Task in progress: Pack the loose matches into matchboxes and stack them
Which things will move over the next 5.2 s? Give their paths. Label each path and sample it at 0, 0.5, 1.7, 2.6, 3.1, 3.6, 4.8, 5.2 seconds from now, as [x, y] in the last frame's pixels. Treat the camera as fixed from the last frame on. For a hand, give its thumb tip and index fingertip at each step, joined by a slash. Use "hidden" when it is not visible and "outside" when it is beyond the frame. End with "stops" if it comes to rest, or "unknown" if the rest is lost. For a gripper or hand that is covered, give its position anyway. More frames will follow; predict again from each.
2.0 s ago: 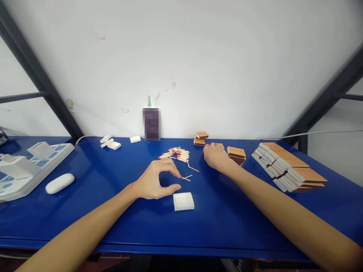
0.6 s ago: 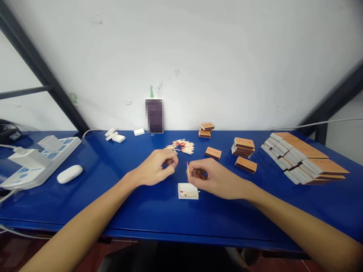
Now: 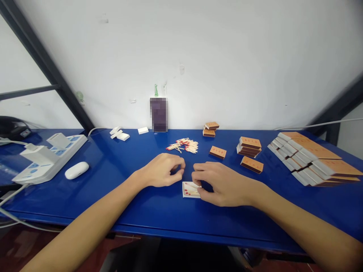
white matchbox tray: [191, 190] [190, 189] [195, 183] [192, 177] stops
left hand: [180, 171]/[180, 174] [171, 153]/[175, 144] [192, 183]/[190, 185] [177, 159]/[180, 152] [180, 157]/[179, 156] [180, 157]/[179, 159] [185, 171]/[184, 173] [179, 162]/[186, 158]
right hand: [200, 187]/[206, 190] [193, 191]/[198, 195] [204, 195]/[199, 176] [195, 185]/[198, 182] [198, 185]/[196, 178] [197, 161]/[191, 156] [200, 175]/[203, 179] [195, 173]/[198, 178]

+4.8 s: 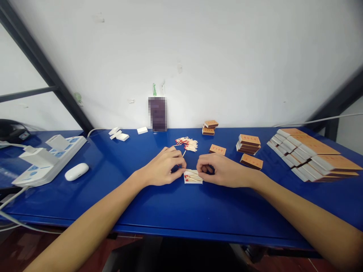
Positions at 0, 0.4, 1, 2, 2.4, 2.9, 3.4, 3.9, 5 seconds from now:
left hand: [185, 170]/[184, 172] [179, 161]/[186, 157] [175, 159]/[174, 161] [191, 172]/[192, 173] [171, 151]/[168, 160] [186, 175]/[188, 173] [184, 173]/[189, 176] [190, 172]/[192, 174] [189, 184]/[186, 175]
right hand: [200, 174]/[203, 177] [195, 172]/[198, 176] [186, 155]/[184, 157] [208, 171]/[209, 172] [198, 177]/[198, 178] [202, 178]/[206, 179] [201, 175]/[204, 179] [205, 167]/[208, 173] [203, 153]/[197, 153]

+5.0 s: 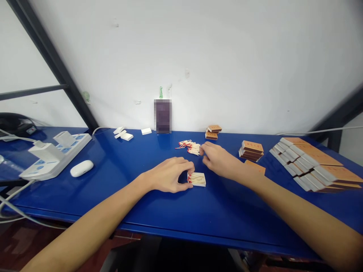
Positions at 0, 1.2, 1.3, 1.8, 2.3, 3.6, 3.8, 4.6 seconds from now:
small bunch of red-tipped matches: [196, 150] [199, 162] [198, 165] [196, 176] [197, 180] hidden hidden hidden
left hand: [192, 186]/[189, 178] [191, 181]/[186, 169] [191, 181]/[185, 168] [194, 186]/[194, 175] [193, 188]/[197, 177] [195, 191]/[189, 180] [196, 192]/[184, 182] [194, 188]/[195, 180]
right hand: [207, 157]/[201, 157] [204, 164]/[203, 167] [204, 168]/[202, 172] [199, 176]/[196, 178] [202, 164]/[202, 168] [202, 180]/[202, 187] [203, 176]/[204, 181] [206, 175]/[209, 177]

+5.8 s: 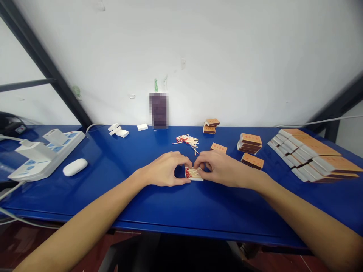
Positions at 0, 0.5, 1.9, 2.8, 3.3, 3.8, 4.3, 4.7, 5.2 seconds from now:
orange matchbox sleeve: [219, 148] [219, 148] [210, 168] [213, 166] [260, 161] [249, 155] [252, 154] stops
white matchbox tray: [142, 127] [142, 127] [142, 127] [142, 127] [142, 127] [142, 127] [142, 127] [141, 125] [151, 140]
white matchbox tray: [113, 126] [113, 126] [113, 126] [113, 126] [113, 126] [113, 126] [116, 123] [118, 121] [131, 130]
orange matchbox sleeve: [212, 122] [212, 122] [212, 122] [212, 122] [212, 122] [212, 122] [207, 122] [207, 123] [210, 135]
small stack of orange matchbox sleeves: [209, 130] [209, 130] [209, 130] [209, 130] [209, 130] [209, 130] [209, 130] [207, 129] [209, 140]
left hand: [190, 182]/[191, 171] [191, 182]/[191, 172] [188, 174]/[189, 166] [194, 179]/[185, 168] [190, 171]/[184, 173] [178, 155]/[175, 157] [129, 129]/[123, 122] [140, 130]/[136, 122] [147, 145]/[150, 137]
right hand: [200, 171]/[197, 173] [201, 171]/[202, 174] [212, 175]/[198, 158] [214, 173]/[207, 161] [256, 164]/[256, 160] [246, 158]/[241, 154] [210, 132]/[204, 122] [209, 134]/[204, 125] [212, 144]/[204, 133]

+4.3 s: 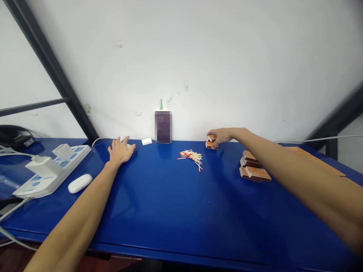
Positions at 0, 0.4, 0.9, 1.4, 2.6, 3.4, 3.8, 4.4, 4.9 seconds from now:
white matchbox tray: [147, 141] [148, 140] [158, 156] hidden [194, 179] [197, 179] stops
white matchbox tray: [124, 138] [126, 136] [139, 146] [143, 152] stops
orange matchbox sleeve: [212, 138] [211, 139] [215, 151] [211, 181] [210, 195] stops
small stack of orange matchbox sleeves: [212, 145] [212, 145] [214, 156] [219, 153] stops
bunch of red-tipped matches: hidden hidden hidden [196, 157] [198, 159] [196, 176] [198, 178] stops
left hand: [135, 143]/[130, 136] [146, 144]/[142, 137] [154, 160]/[156, 152] [180, 161]/[180, 154] [193, 187]/[192, 174] [195, 186]/[194, 175] [193, 184]/[197, 179] [193, 183]/[199, 179] [193, 183]/[200, 178]
right hand: [214, 147]/[208, 137] [213, 149]/[208, 140] [217, 160]/[209, 148] [210, 191]/[207, 176] [200, 160]/[197, 161] [198, 176]/[195, 176] [220, 165]/[218, 168] [211, 165]/[211, 168] [206, 167]/[201, 168]

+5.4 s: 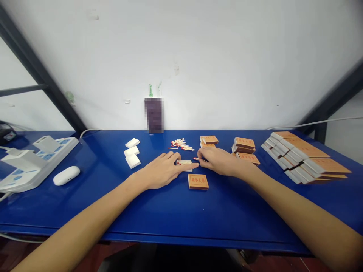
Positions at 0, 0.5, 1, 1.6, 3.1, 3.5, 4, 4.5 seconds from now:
left hand: [181, 170]/[195, 166] [184, 172]/[190, 156] [188, 173]/[180, 164] [185, 173]/[188, 165] [183, 173]/[189, 158] [179, 165]/[187, 152] [181, 171]/[186, 150] [181, 170]/[188, 158]
right hand: [199, 160]/[202, 162] [198, 161]/[200, 162] [191, 160]/[192, 164] [191, 151]/[190, 154] [185, 157]/[191, 162] [190, 153]/[190, 156] [190, 161]/[190, 164] [189, 161]/[189, 166]

